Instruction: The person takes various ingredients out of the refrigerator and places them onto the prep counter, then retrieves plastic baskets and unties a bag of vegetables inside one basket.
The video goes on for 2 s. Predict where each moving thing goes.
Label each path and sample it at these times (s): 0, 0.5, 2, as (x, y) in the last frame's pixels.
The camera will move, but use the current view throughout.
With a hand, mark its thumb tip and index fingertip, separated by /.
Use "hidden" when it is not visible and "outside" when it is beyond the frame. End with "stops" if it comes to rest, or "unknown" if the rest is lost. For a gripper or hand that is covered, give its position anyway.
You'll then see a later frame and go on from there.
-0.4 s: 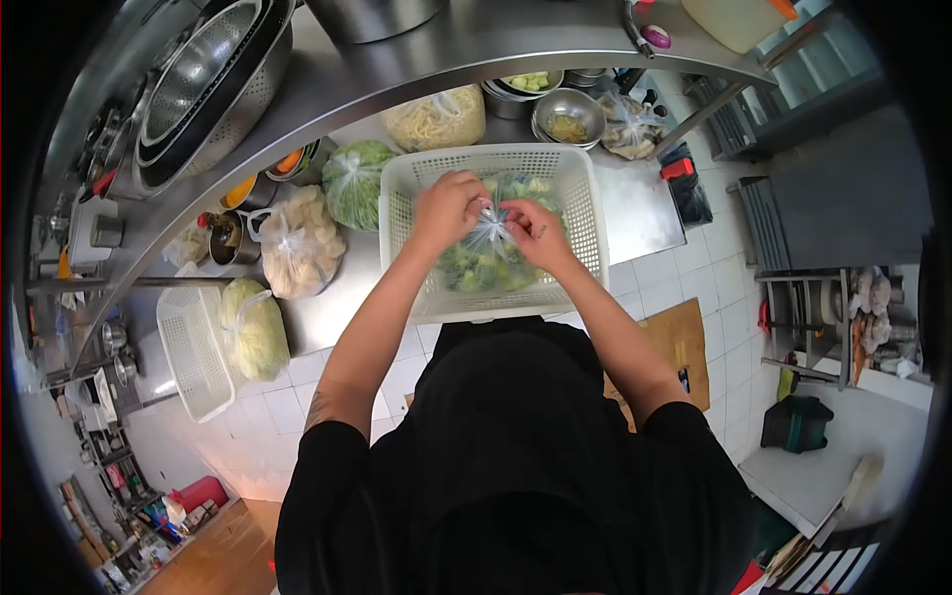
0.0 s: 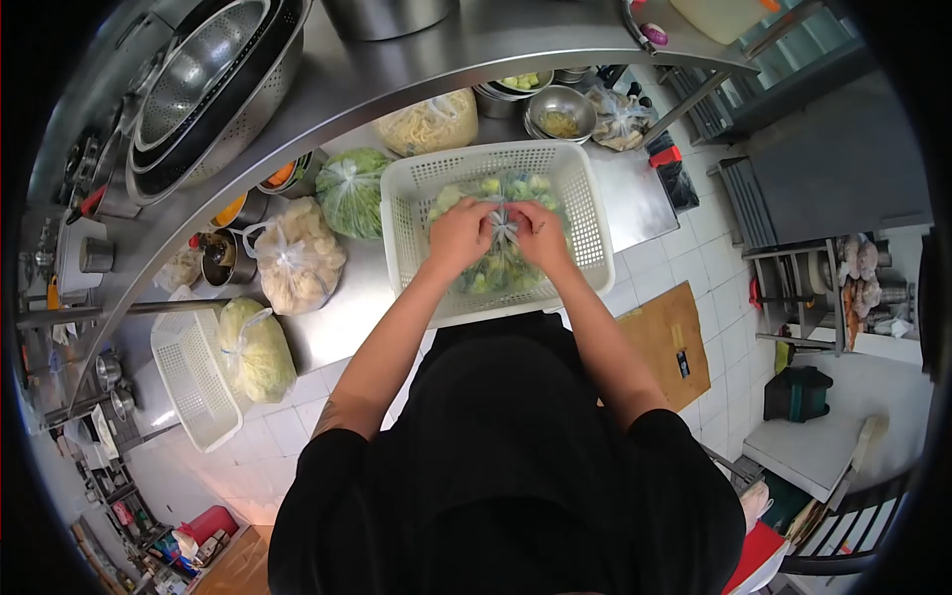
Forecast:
right hand: (518, 215)/(511, 211) (521, 227)/(518, 219) (504, 234)/(510, 224)

